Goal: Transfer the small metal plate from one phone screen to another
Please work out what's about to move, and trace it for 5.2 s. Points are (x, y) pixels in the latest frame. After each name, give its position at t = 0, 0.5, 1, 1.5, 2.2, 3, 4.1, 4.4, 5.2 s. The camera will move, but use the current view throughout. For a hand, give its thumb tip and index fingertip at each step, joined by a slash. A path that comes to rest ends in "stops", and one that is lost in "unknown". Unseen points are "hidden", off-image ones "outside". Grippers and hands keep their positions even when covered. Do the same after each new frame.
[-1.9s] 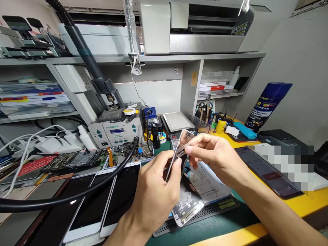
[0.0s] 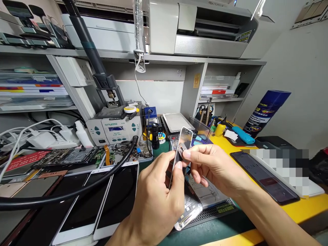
black phone screen with white frame: (179, 159) (180, 160) (182, 160) (184, 154) stops
left hand: (180, 166)/(185, 165) (181, 170)/(188, 167) (184, 171)/(191, 160) (181, 170)/(188, 156) (177, 171)/(187, 160) (180, 173)/(187, 162) (178, 174)/(187, 161) (178, 172)/(188, 164) (180, 172)/(188, 164)

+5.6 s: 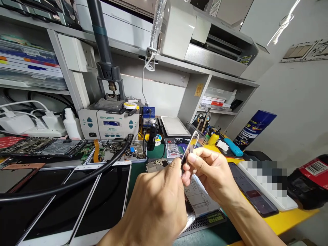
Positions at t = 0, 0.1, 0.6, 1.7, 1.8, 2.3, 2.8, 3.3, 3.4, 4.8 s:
black phone screen with white frame: (186, 159) (186, 159) (185, 158) (185, 160) (186, 162) (187, 157) (187, 157) (186, 157) (186, 157) (196, 154)
razor blade: (189, 153) (189, 154) (190, 153) (196, 144) (197, 144) (196, 145) (196, 146) (195, 146) (195, 146) hidden
left hand: (180, 176)/(189, 177) (180, 176)/(189, 177) (181, 176)/(188, 173) (190, 170)/(195, 157) (192, 171)/(195, 153) (189, 168)/(198, 167) (188, 169)/(197, 163) (188, 170)/(196, 166) (188, 170)/(196, 166) (186, 181)/(196, 157)
right hand: (190, 157)/(190, 166) (189, 158)/(189, 166) (189, 157)/(189, 166) (194, 148)/(192, 158) (194, 147)/(193, 156) (195, 149)/(193, 160) (194, 150)/(193, 159) (193, 149)/(192, 159) (193, 150)/(191, 159) (199, 154)/(198, 163)

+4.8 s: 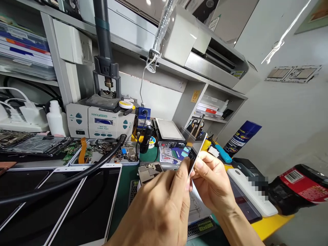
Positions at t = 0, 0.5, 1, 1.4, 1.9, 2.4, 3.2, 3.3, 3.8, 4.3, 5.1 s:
black phone screen with white frame: (193, 159) (191, 159) (192, 158) (191, 157) (200, 160) (193, 161) (175, 168) (174, 168) (174, 153) (169, 161) (166, 169)
razor blade: hidden hidden hidden hidden hidden hidden (185, 155) (185, 155) (197, 151) (199, 152) (192, 149)
left hand: (181, 187)/(192, 162) (182, 185)/(192, 162) (183, 184)/(192, 161) (183, 183)/(191, 157) (178, 189)/(198, 158) (189, 181)/(196, 158) (164, 174)/(169, 160) (161, 175)/(167, 161) (175, 158)/(173, 150) (178, 167)/(162, 144) (183, 163)/(158, 151)
right hand: (196, 160)/(194, 168) (195, 158)/(193, 169) (194, 160)/(193, 168) (194, 157)/(191, 165) (202, 164)/(197, 164) (195, 158)/(194, 163) (185, 158)/(181, 171) (185, 157)/(180, 171) (196, 154)/(194, 164) (198, 155)/(196, 164) (193, 151)/(188, 159)

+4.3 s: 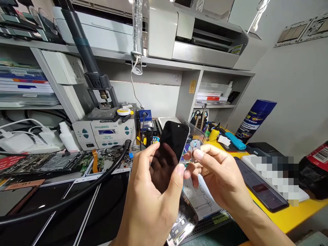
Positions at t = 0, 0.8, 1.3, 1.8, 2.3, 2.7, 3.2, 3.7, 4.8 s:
black phone screen with white frame: (167, 161) (165, 169) (172, 175) (169, 177) (170, 181) (172, 188) (176, 191) (170, 189) (168, 190)
razor blade: (195, 148) (189, 146) (186, 146) (183, 149) (190, 151) (190, 157) (193, 160) (191, 160) (187, 158)
left hand: (176, 166)/(159, 145) (181, 161)/(156, 152) (176, 158)/(176, 151) (166, 154)/(168, 159) (165, 154)/(169, 156) (170, 157)/(176, 165) (172, 158)/(182, 165) (170, 159)/(171, 166) (172, 160)/(164, 170)
right hand: (194, 151)/(194, 160) (189, 147)/(186, 156) (186, 147)/(184, 157) (184, 150)/(180, 160) (186, 149)/(185, 156) (186, 160)/(193, 170) (189, 163)/(199, 176) (186, 162)/(195, 174) (182, 163)/(185, 176)

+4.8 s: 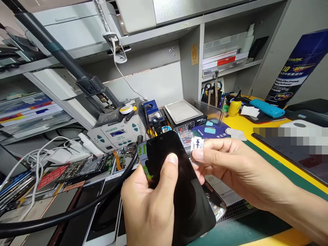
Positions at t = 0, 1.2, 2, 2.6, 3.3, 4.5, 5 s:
black phone screen with white frame: (180, 188) (190, 190) (185, 190) (180, 188) (182, 192) (186, 191) (186, 191)
razor blade: (197, 148) (211, 149) (204, 148) (199, 147) (204, 147) (206, 145) (207, 145)
left hand: (179, 153)/(174, 164) (185, 149)/(191, 173) (179, 151)/(178, 162) (178, 151)/(179, 160) (179, 153)/(194, 172) (181, 152)/(192, 171) (180, 152)/(192, 170)
right hand: (191, 156)/(198, 170) (200, 161)/(220, 184) (195, 155)/(210, 183) (194, 152)/(200, 178) (195, 150)/(203, 176) (198, 145)/(208, 174) (198, 144)/(208, 173)

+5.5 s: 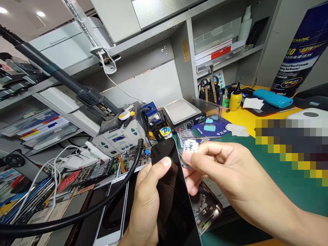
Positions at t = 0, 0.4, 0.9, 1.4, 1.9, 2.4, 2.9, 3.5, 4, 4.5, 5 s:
black phone screen with white frame: (175, 195) (174, 195) (173, 195) (175, 192) (175, 192) (174, 193) (171, 198) (173, 199) (167, 185) (171, 174) (173, 170)
razor blade: (190, 151) (190, 151) (191, 149) (194, 148) (194, 147) (195, 146) (192, 148) (199, 145) (195, 141) (198, 139) (200, 144)
left hand: (171, 157)/(184, 177) (171, 159)/(175, 176) (172, 158)/(186, 179) (175, 158)/(185, 184) (175, 157)/(185, 184) (172, 157)/(187, 181) (167, 164)/(176, 203) (169, 166)/(192, 176) (171, 173)/(179, 171) (171, 178)/(181, 169) (172, 171)/(178, 163)
right hand: (180, 149)/(192, 179) (177, 159)/(192, 180) (180, 147)/(190, 177) (181, 151)/(192, 175) (182, 147)/(193, 175) (184, 143)/(189, 172) (184, 149)/(180, 177) (189, 151)/(198, 184) (184, 150)/(196, 171) (189, 145)/(190, 162) (190, 148)/(196, 165)

